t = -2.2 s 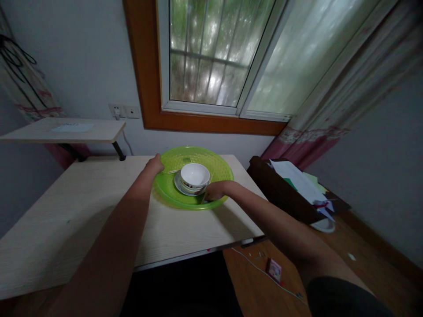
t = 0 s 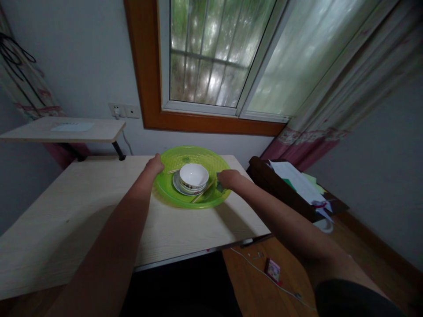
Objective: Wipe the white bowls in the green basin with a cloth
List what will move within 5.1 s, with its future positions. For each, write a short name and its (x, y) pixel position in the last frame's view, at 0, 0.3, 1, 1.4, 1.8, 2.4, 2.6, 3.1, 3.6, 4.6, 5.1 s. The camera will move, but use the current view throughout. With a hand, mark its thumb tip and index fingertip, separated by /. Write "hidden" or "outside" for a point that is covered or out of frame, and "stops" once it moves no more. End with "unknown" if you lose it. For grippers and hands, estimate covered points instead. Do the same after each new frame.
green plastic basin: (192, 178) (193, 177) (193, 177) (193, 177) (193, 178) (188, 187) (188, 188) (187, 189) (188, 187) (182, 189) (182, 189)
gray-blue cloth: (220, 186) (218, 188) (213, 194) (216, 166) (216, 162) (213, 165) (212, 166) (207, 168) (206, 176) (206, 178) (203, 183)
white bowl: (194, 176) (194, 176) (194, 176) (194, 176) (194, 176) (194, 176) (194, 176) (194, 176) (194, 176) (188, 176) (181, 174)
stack of white bowls: (193, 188) (193, 188) (193, 188) (193, 188) (193, 188) (193, 188) (193, 188) (193, 188) (193, 188) (187, 193) (178, 196)
left hand: (163, 168)/(160, 159) (163, 167)/(160, 159) (163, 168)/(160, 159) (163, 168)/(161, 160) (163, 170)/(162, 160) (154, 177)/(153, 167) (154, 176)/(152, 168) (151, 177)/(149, 169) (149, 170)/(153, 164) (177, 177)/(177, 177) (172, 171)/(170, 176)

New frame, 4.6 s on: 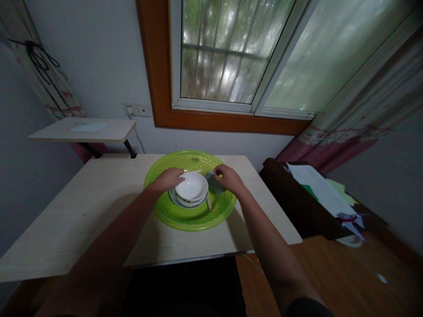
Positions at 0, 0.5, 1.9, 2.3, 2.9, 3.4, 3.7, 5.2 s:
gray-blue cloth: (213, 181) (210, 187) (202, 156) (207, 154) (191, 155) (186, 161) (186, 164) (177, 163)
white bowl: (190, 186) (180, 186) hidden (182, 157) (180, 159) stops
stack of white bowls: (191, 200) (182, 202) (180, 191) stops
right hand: (215, 175)/(214, 175) (212, 181)/(211, 180) (200, 152)/(202, 153) (208, 148)/(210, 149) (179, 169)/(183, 171) (179, 175)/(186, 171) (176, 181)/(182, 171) (173, 183)/(174, 168)

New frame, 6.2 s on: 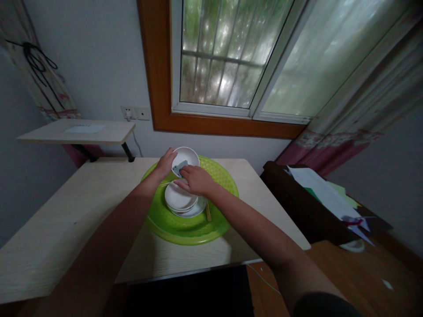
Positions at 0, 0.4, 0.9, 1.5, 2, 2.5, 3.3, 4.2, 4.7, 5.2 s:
gray-blue cloth: (180, 168) (184, 162) (184, 169) (187, 163) (186, 162) (188, 164) (188, 161) (179, 168) (184, 164) (181, 171)
right hand: (174, 183)/(180, 175) (174, 185)/(177, 167) (175, 185)/(184, 178) (177, 181)/(183, 168) (177, 182)/(178, 167) (179, 181)/(185, 171) (176, 184)/(177, 164) (174, 184)/(176, 174) (183, 181)/(184, 174) (177, 182)/(175, 172)

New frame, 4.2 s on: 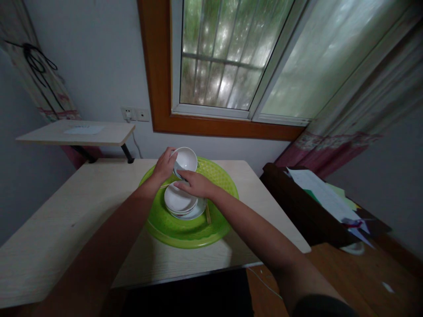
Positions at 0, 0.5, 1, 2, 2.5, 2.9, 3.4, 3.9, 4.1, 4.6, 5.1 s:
gray-blue cloth: (178, 170) (184, 166) (181, 173) (181, 171) (183, 167) (180, 173) (182, 168) (185, 167) (187, 167) (179, 174) (185, 166)
right hand: (174, 185)/(175, 176) (182, 182)/(184, 175) (177, 184)/(175, 174) (177, 181)/(175, 175) (185, 181)/(182, 175) (177, 184)/(173, 171) (177, 183)/(181, 176) (188, 176)/(185, 175) (190, 177)/(188, 175) (177, 186)/(175, 173) (179, 178)/(185, 175)

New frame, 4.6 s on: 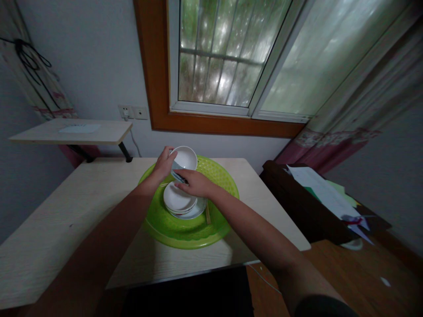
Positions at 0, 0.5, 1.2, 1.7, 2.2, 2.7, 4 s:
gray-blue cloth: (178, 173) (183, 164) (177, 170) (182, 164) (178, 164) (184, 163) (177, 166)
right hand: (176, 185)/(173, 172) (177, 177)/(184, 173) (173, 184)/(172, 170) (177, 181)/(181, 171) (185, 175)/(180, 170) (188, 173)/(187, 171) (175, 183)/(173, 168)

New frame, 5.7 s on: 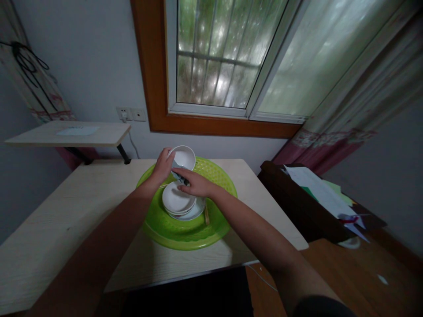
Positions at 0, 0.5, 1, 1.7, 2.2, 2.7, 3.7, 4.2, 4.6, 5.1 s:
gray-blue cloth: (178, 173) (186, 161) (178, 173) (180, 171) (187, 160) (181, 170) (187, 157) (187, 164) (178, 172) (185, 165)
left hand: (174, 153)/(174, 152) (173, 151)/(172, 150) (173, 152)/(173, 150) (173, 152)/(174, 151) (175, 152)/(174, 151) (175, 153)/(175, 151) (175, 147)/(183, 153) (174, 149)/(176, 148) (174, 149)/(175, 149) (178, 153)/(180, 155)
right hand: (179, 189)/(171, 169) (186, 178)/(183, 169) (179, 185)/(172, 170) (176, 183)/(172, 170) (183, 175)/(184, 169) (175, 187)/(171, 170) (190, 171)/(186, 167) (187, 178)/(182, 169) (179, 184)/(173, 171) (190, 175)/(187, 174)

